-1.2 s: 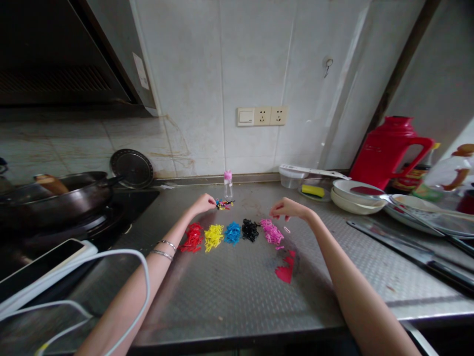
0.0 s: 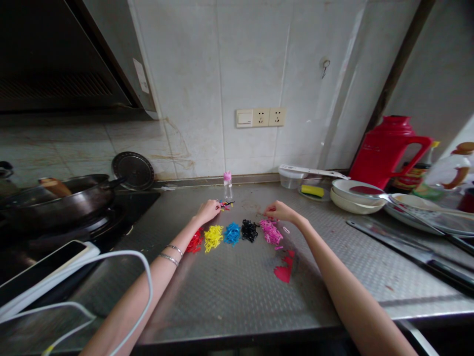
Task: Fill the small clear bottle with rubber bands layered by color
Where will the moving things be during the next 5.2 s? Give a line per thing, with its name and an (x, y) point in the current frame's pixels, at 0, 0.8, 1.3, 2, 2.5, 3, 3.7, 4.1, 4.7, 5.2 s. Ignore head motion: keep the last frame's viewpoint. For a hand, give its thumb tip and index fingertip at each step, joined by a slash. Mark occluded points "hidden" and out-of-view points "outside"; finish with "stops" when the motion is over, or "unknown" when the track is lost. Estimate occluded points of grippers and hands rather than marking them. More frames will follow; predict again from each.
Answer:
yellow rubber band: (221, 208) (215, 224) hidden hidden hidden hidden hidden hidden hidden hidden
left hand: (221, 209)/(221, 211) (215, 224)/(217, 226) (203, 215)/(207, 210) (197, 213)/(203, 209) (197, 214)/(202, 210) (198, 216)/(202, 213) (211, 208)/(210, 208) (212, 206)/(213, 207) (231, 211)/(232, 211) (238, 218)/(241, 217)
right hand: (266, 214)/(266, 218) (266, 216)/(266, 219) (263, 209)/(262, 210) (231, 205)/(230, 198) (232, 206)/(227, 201) (227, 218)/(220, 215) (246, 204)/(241, 202) (249, 203)/(244, 201) stops

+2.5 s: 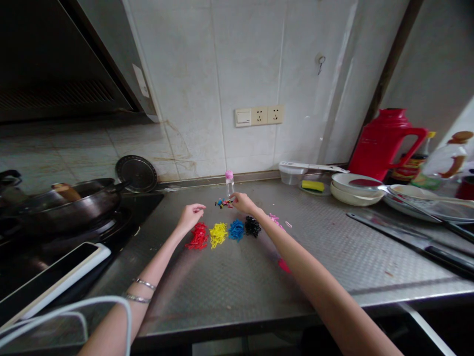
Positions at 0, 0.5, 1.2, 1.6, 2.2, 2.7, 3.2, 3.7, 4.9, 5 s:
left hand: (202, 212)/(207, 208) (203, 215)/(207, 212) (215, 207)/(214, 207) (215, 204)/(216, 205) (234, 208)/(236, 208) (242, 214)/(244, 213) (207, 204)/(209, 207) (202, 207)/(205, 209) stops
right hand: (235, 204)/(230, 199) (231, 215)/(224, 212) (249, 201)/(244, 199) (252, 200)/(247, 198) (254, 200)/(249, 198) (254, 200)/(249, 199) (252, 204)/(247, 204) (248, 206)/(243, 204) (239, 200)/(237, 201) (239, 200)/(237, 201)

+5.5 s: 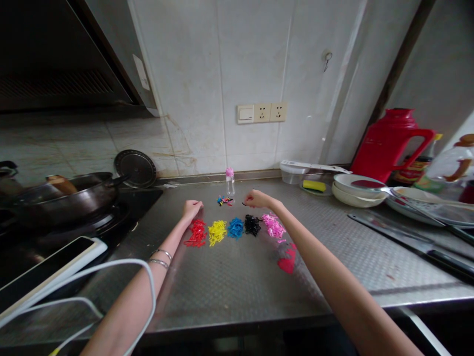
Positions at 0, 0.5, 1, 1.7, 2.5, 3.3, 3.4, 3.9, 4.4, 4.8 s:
black rubber band: (244, 204) (253, 209) hidden hidden hidden hidden hidden hidden hidden hidden
black rubber band: hidden hidden hidden hidden (224, 201) (246, 212) (247, 213) (247, 215) (248, 219) hidden
left hand: (201, 204)/(203, 207) (202, 204)/(204, 206) (208, 207)/(209, 209) (221, 205)/(222, 206) (223, 201)/(224, 202) (245, 214)/(245, 215) (246, 215)/(245, 214) (244, 216)/(245, 215) (247, 221)/(249, 221) (245, 216)/(247, 217)
right hand: (248, 204)/(248, 207) (256, 209)/(255, 212) (262, 206)/(260, 209) (266, 206)/(263, 207) (262, 206)/(259, 206) (250, 213)/(246, 212) (250, 212)/(247, 212) (251, 213)/(248, 212) (256, 213)/(252, 212) (257, 212)/(253, 213)

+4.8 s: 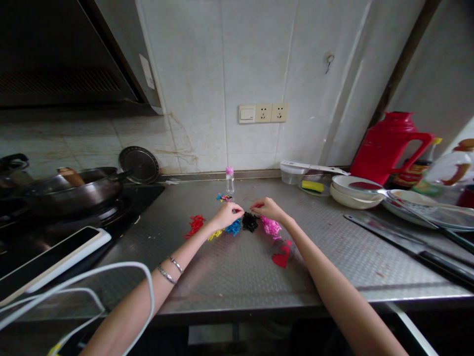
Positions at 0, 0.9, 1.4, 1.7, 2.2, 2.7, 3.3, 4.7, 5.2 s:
red rubber band: hidden hidden (228, 199) (228, 198) (205, 209) hidden hidden hidden hidden
left hand: (243, 213)/(245, 213) (197, 200)/(199, 203) (198, 203)/(199, 204) (198, 203)/(199, 205) (198, 203)/(198, 206) (199, 202)/(201, 206) (224, 200)/(222, 203) (205, 203)/(206, 208) (202, 205)/(203, 210)
right hand: (254, 210)/(250, 210) (250, 207)/(246, 207) (231, 203)/(228, 200) (231, 201)/(228, 201) (205, 211)/(198, 210) (233, 189)/(227, 187) (253, 186)/(248, 186) (237, 199)/(231, 198) (230, 199)/(228, 201)

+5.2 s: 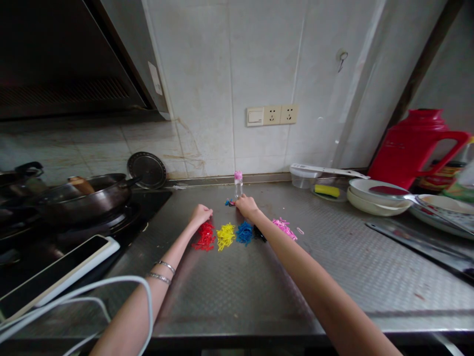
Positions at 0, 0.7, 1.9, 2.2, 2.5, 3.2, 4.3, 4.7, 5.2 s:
pink rubber band: (235, 203) (273, 210) hidden hidden hidden hidden hidden hidden hidden
left hand: (211, 212)/(212, 216) (211, 212)/(212, 217) (226, 206)/(224, 205) (226, 204)/(226, 204) (224, 202)/(225, 203) (230, 206)/(230, 206) (227, 216)/(229, 216) (209, 209)/(210, 210) (208, 211)/(209, 213)
right hand: (240, 205)/(238, 207) (279, 211)/(273, 211) (289, 216)/(279, 216) (289, 216)/(279, 216) (289, 216)/(279, 216) (289, 218)/(279, 218) (289, 220)/(280, 220) (288, 219)/(279, 217) (260, 205)/(253, 204)

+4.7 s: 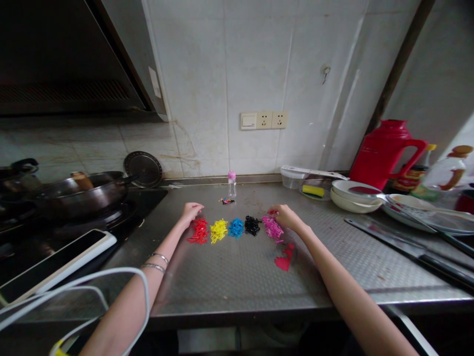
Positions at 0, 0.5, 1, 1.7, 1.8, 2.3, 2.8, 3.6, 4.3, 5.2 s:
black rubber band: hidden hidden (233, 201) (232, 199) (234, 199) (246, 210) (252, 214) (252, 214) hidden hidden
left hand: (203, 207)/(204, 208) (202, 208)/(204, 211) (201, 208)/(203, 211) (201, 209)/(203, 211) (201, 209)/(203, 212) (201, 209)/(203, 211) (202, 210)/(204, 212) (202, 210)/(204, 212) (202, 210)/(204, 212) (221, 207)/(221, 206)
right hand: (276, 215)/(268, 214) (251, 203)/(244, 202) (237, 202)/(234, 201) (236, 200)/(232, 201) (238, 200)/(234, 199) (253, 208)/(246, 208) (259, 211)/(251, 214) (259, 210)/(250, 212) (258, 212)/(248, 208) (264, 207)/(255, 206)

